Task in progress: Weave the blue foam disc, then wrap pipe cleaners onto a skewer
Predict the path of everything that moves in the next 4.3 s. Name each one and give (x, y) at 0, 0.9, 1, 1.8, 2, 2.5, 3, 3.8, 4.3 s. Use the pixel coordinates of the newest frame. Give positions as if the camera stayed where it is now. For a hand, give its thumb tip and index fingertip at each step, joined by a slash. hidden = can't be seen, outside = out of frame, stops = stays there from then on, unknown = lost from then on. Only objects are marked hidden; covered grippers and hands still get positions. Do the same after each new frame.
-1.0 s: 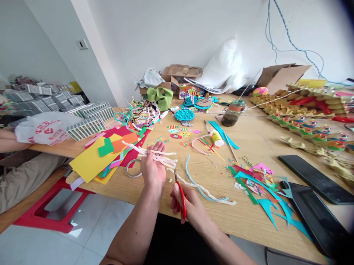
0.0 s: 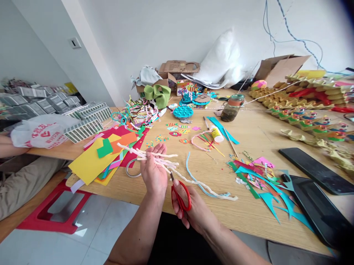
red-handled scissors: (179, 191) (182, 198) (183, 198) (185, 201) (186, 202) (187, 204) (191, 200) (190, 194) (188, 180)
bunch of short cream pipe cleaners: (153, 157) (158, 165) (158, 165) (161, 168) (161, 168) (158, 166) (154, 164) (156, 174) (158, 177)
left hand: (151, 150)/(154, 149) (156, 156)/(159, 156) (157, 157)/(160, 157) (162, 160)/(163, 160) (162, 160)/(163, 160) (158, 159)/(159, 158) (154, 159)/(156, 157) (158, 166)/(160, 171) (164, 169)/(164, 179)
right hand: (177, 178)/(172, 199) (179, 184)/(177, 205) (180, 185)/(177, 206) (183, 184)/(177, 206) (182, 185)/(179, 207) (184, 188)/(181, 210) (186, 187)/(183, 209) (177, 192)/(188, 203) (178, 182)/(190, 183)

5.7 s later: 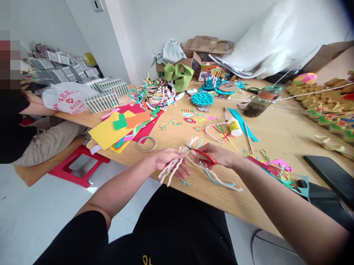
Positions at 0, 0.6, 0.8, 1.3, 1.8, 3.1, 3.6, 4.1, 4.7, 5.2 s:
red-handled scissors: (201, 154) (202, 158) (202, 159) (203, 159) (204, 161) (207, 155) (204, 154) (206, 153) (208, 145) (186, 167)
bunch of short cream pipe cleaners: (175, 163) (175, 163) (174, 164) (173, 165) (171, 165) (170, 164) (172, 167) (173, 167) (175, 161) (170, 147)
left hand: (187, 156)/(187, 163) (188, 157)/(184, 164) (188, 158)/(183, 165) (188, 160)/(182, 166) (187, 161)/(180, 166) (182, 157)/(182, 165) (185, 158)/(187, 166) (186, 159)/(184, 165) (190, 152)/(186, 160) (175, 135)/(176, 141)
right hand: (189, 153)/(199, 166) (191, 160)/(201, 167) (192, 161)/(201, 168) (192, 161)/(202, 168) (190, 160)/(204, 169) (193, 158)/(199, 161) (189, 157)/(194, 154) (190, 156)/(195, 153) (194, 149)/(198, 146) (175, 166)/(182, 164)

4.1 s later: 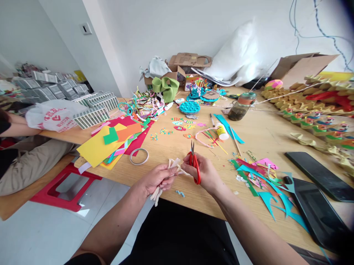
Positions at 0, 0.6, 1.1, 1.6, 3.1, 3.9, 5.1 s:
red-handled scissors: (195, 162) (196, 154) (176, 178) (208, 166) (216, 164) (221, 163) (221, 163)
bunch of short cream pipe cleaners: (165, 179) (164, 173) (159, 158) (153, 165) (154, 159) (158, 158) (164, 158)
long cream pipe cleaner: (205, 182) (205, 182) (205, 182) (205, 182) (205, 182) (199, 170) (202, 172)
light blue pipe cleaner: (201, 181) (201, 181) (201, 181) (201, 181) (201, 181) (197, 165) (192, 165)
left hand: (177, 169)/(176, 175) (180, 162)/(178, 169) (165, 145)/(167, 152) (160, 151)/(159, 156) (160, 156)/(161, 151) (159, 147)/(160, 150) (178, 153)/(179, 151)
right hand: (180, 166)/(185, 162) (184, 158)/(188, 155) (167, 178)/(174, 175) (194, 167)/(199, 165) (217, 164)/(217, 166) (206, 174)/(209, 180) (204, 168)/(199, 174)

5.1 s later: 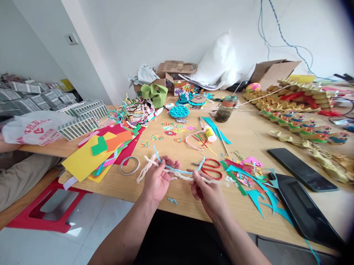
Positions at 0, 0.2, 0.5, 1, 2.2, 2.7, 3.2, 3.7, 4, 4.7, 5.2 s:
long cream pipe cleaner: (188, 178) (191, 178) (190, 176) (190, 167) (223, 164) (222, 169) (197, 184) (194, 186) (192, 186) (181, 173) (176, 175)
light blue pipe cleaner: (180, 172) (180, 171) (179, 171) (174, 165) (181, 168) stops
left hand: (166, 160)/(168, 158) (166, 161)/(170, 159) (162, 158)/(167, 157) (155, 153)/(158, 154) (169, 149)/(165, 141) (171, 150)/(173, 148) (189, 170)/(193, 167) (190, 174)/(194, 173) (190, 176)/(193, 177) (166, 154)/(165, 155) (161, 151)/(159, 153)
right hand: (193, 173)/(188, 179) (195, 172)/(190, 174) (195, 173)/(195, 176) (208, 166)/(203, 165) (247, 164)/(240, 162) (251, 164)/(241, 173) (190, 182)/(193, 200) (188, 185)/(195, 202) (186, 184)/(195, 202) (195, 180)/(193, 181) (186, 186)/(187, 193)

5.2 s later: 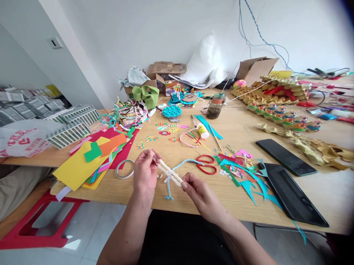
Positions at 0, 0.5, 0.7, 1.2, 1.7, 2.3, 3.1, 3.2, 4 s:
long cream pipe cleaner: (170, 172) (171, 172) (170, 170) (167, 169) (171, 170) (178, 167) (173, 167) (173, 167) (169, 177)
left hand: (155, 151)/(154, 154) (158, 150)/(158, 152) (157, 150)/(158, 152) (156, 149)/(155, 151) (162, 152)/(163, 154) (178, 161)/(181, 159) (168, 156)/(170, 156) (166, 154)/(168, 155) (158, 150)/(165, 153)
right hand: (182, 183)/(184, 190) (185, 175)/(184, 184) (180, 179)/(182, 188) (178, 183)/(183, 191) (182, 183)/(187, 191) (178, 168)/(177, 181) (179, 177)/(180, 189) (180, 179)/(179, 189) (171, 187)/(171, 202)

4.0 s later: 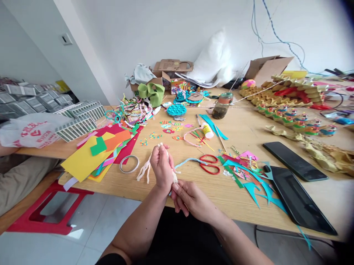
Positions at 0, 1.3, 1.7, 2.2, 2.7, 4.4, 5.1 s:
red-handled scissors: (206, 163) (218, 154) (197, 189) (195, 202) (194, 202) (205, 197) (205, 179)
long cream pipe cleaner: (172, 173) (165, 169) (166, 168) (169, 172) (172, 170) (181, 187) (173, 174)
left hand: (163, 146)/(169, 150) (155, 141)/(161, 145) (151, 144)/(158, 145) (161, 153)/(165, 150) (174, 169)/(177, 163) (171, 159)/(178, 162) (162, 149)/(168, 152)
right hand: (174, 183)/(173, 198) (230, 160)/(227, 160) (190, 189)/(198, 194) (180, 201)/(197, 208) (176, 199)/(192, 208) (201, 192)/(209, 201) (174, 184)/(178, 196)

